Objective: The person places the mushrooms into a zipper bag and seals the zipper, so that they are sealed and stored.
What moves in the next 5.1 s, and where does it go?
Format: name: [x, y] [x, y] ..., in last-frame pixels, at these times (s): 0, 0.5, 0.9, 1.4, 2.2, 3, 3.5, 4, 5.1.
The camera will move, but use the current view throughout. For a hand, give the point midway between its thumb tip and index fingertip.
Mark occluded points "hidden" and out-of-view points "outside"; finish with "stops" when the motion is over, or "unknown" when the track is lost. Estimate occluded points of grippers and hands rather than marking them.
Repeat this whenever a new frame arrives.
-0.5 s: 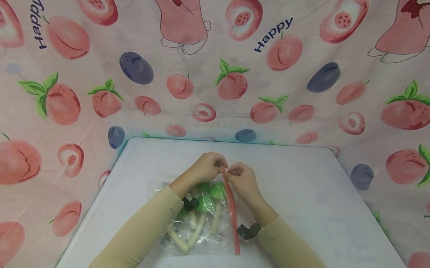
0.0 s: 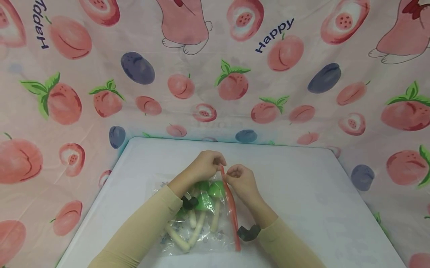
clear zipper bag of green mushrooms: [199, 213] [199, 213] [198, 212] [198, 211] [197, 210] [197, 208] [196, 207] [196, 204] [197, 202]
left hand: [223, 167] [222, 166] [221, 164] [220, 163] [219, 161] [217, 159] [215, 158] [214, 155] [212, 152]
right hand: [226, 176] [226, 177] [226, 177] [225, 179] [225, 181] [225, 183] [225, 184] [225, 186] [228, 187]

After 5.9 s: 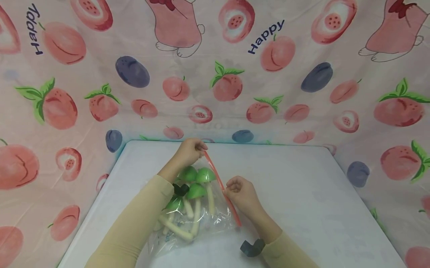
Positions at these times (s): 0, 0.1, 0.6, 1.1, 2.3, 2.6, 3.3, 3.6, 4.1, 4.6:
clear zipper bag of green mushrooms: [193, 202] [194, 202] [193, 201] [192, 199] [192, 198] [192, 198] [193, 200] [195, 201] [197, 205] [198, 209]
left hand: [207, 151] [206, 151] [205, 150] [202, 149] [201, 148] [200, 148] [203, 151] [207, 153] [215, 158] [221, 164]
right hand: [227, 190] [227, 190] [228, 192] [229, 193] [233, 199] [235, 201] [240, 209] [239, 210] [234, 199] [233, 193]

